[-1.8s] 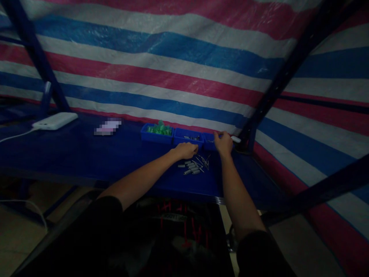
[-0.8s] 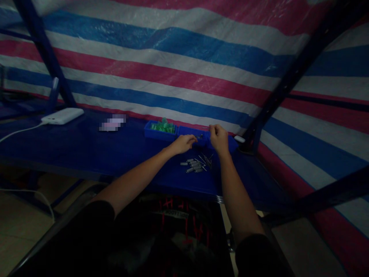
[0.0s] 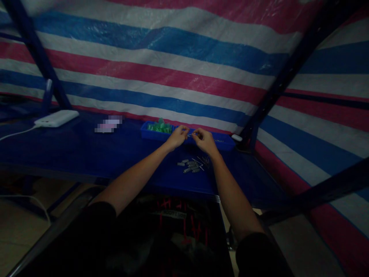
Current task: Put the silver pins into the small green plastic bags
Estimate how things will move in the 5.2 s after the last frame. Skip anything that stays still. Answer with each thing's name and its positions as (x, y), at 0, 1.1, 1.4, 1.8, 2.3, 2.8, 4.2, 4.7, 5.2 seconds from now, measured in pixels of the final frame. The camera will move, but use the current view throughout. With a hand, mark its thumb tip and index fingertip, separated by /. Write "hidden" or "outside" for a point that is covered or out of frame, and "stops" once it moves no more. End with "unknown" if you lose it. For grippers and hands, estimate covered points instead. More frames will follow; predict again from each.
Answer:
left hand: (188, 130)/(190, 131) (187, 131)/(188, 137) (197, 146)/(200, 146) (200, 157)/(199, 158) (188, 131)/(188, 137) (192, 160)/(194, 160) (200, 157)/(201, 158) (193, 140)/(192, 144) (192, 135)/(192, 142)
right hand: (192, 135)/(192, 136) (191, 134)/(192, 139) (213, 127)/(214, 134) (211, 128)/(211, 135) (192, 136)/(194, 140) (220, 130)/(223, 135) (210, 129)/(211, 133) (198, 134)/(197, 134) (205, 133)/(205, 139)

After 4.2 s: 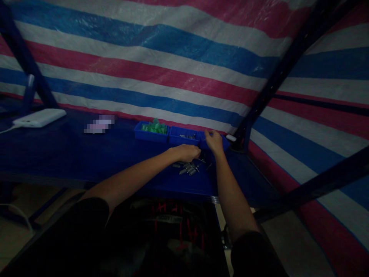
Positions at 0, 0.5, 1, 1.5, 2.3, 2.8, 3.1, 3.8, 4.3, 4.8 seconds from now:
left hand: (195, 158)/(196, 159) (188, 141)/(187, 145) (187, 136)/(188, 143) (197, 158)/(198, 158) (200, 147)/(201, 145) (207, 160)/(207, 162) (186, 136)/(188, 139) (206, 170)/(200, 164) (191, 143)/(192, 143) (188, 131)/(187, 134)
right hand: (205, 130)/(206, 134) (193, 135)/(193, 135) (200, 134)/(201, 140) (211, 129)/(211, 135) (208, 128)/(207, 136) (211, 126)/(207, 136) (190, 137)/(191, 141) (229, 129)/(222, 133) (193, 131)/(193, 136) (191, 134)/(191, 139)

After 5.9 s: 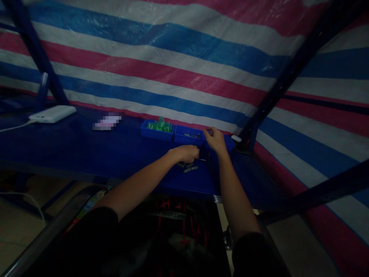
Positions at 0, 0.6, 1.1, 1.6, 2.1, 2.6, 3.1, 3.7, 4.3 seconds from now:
left hand: (194, 156)/(196, 159) (189, 132)/(192, 131) (213, 160)/(207, 153) (204, 155)/(207, 154) (190, 130)/(193, 132) (203, 160)/(202, 150) (195, 154)/(194, 153) (181, 126)/(184, 130) (184, 135)/(186, 133)
right hand: (204, 130)/(205, 131) (198, 135)/(198, 137) (218, 130)/(221, 131) (209, 128)/(208, 132) (198, 134)/(197, 137) (223, 126)/(220, 132) (204, 127)/(201, 134) (181, 138)/(182, 134) (188, 132)/(186, 139)

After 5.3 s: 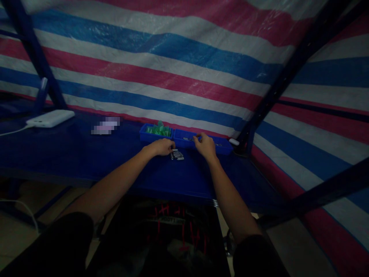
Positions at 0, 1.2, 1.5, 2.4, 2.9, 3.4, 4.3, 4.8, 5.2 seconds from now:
left hand: (171, 151)/(175, 151) (179, 142)/(180, 137) (178, 140)/(180, 139) (169, 154)/(171, 152) (178, 138)/(177, 146) (180, 139)/(181, 140) (179, 152)/(178, 149) (180, 139)/(179, 145) (182, 140)/(183, 139)
right hand: (194, 137)/(195, 138) (182, 142)/(181, 137) (184, 138)/(187, 145) (185, 140)/(184, 140) (180, 144)/(180, 143) (182, 139)/(182, 141) (192, 138)/(193, 137) (182, 144)/(182, 142) (186, 138)/(185, 142)

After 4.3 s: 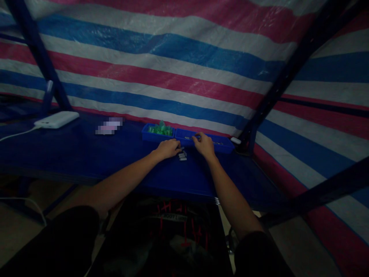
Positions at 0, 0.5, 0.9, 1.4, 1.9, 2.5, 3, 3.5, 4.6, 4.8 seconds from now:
left hand: (181, 151)/(180, 148) (181, 138)/(180, 145) (184, 139)/(184, 138) (184, 146)/(183, 146) (177, 153)/(176, 152) (182, 138)/(180, 144) (182, 138)/(181, 144) (181, 155)/(182, 155) (184, 141)/(184, 139) (183, 139)/(184, 139)
right hand: (193, 137)/(194, 136) (183, 143)/(184, 142) (187, 137)/(186, 141) (189, 137)/(189, 137) (192, 138)/(194, 139) (184, 141)/(184, 144) (184, 140)/(184, 140) (197, 132)/(197, 134) (186, 138)/(186, 144) (185, 138)/(184, 140)

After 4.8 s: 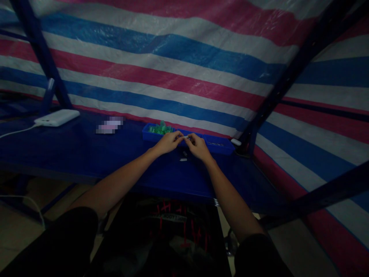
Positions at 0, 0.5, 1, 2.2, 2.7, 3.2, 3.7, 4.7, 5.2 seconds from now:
blue tray of thick silver pins: (189, 136) (189, 136) (189, 136) (189, 136) (189, 136) (189, 136) (189, 136) (196, 147) (200, 141)
thick silver pin: hidden hidden (186, 154) (186, 154) (187, 148) (184, 139) (191, 139) hidden hidden
thick silver pin: (183, 160) (183, 157) (183, 149) hidden hidden hidden hidden hidden hidden
left hand: (184, 139)/(184, 139) (183, 158)/(182, 157) (182, 150)/(182, 151) (184, 148)/(185, 145) (184, 147)/(183, 149) (182, 135)/(181, 144) (184, 141)/(184, 140) (190, 160)/(191, 153) (204, 149)/(199, 145)
right hand: (186, 139)/(185, 140) (199, 136)/(200, 138) (197, 139)/(195, 143) (193, 135)/(193, 136) (196, 138)/(197, 137) (184, 140)/(183, 138) (189, 138)/(192, 137) (223, 149)/(221, 156) (228, 152)/(230, 152)

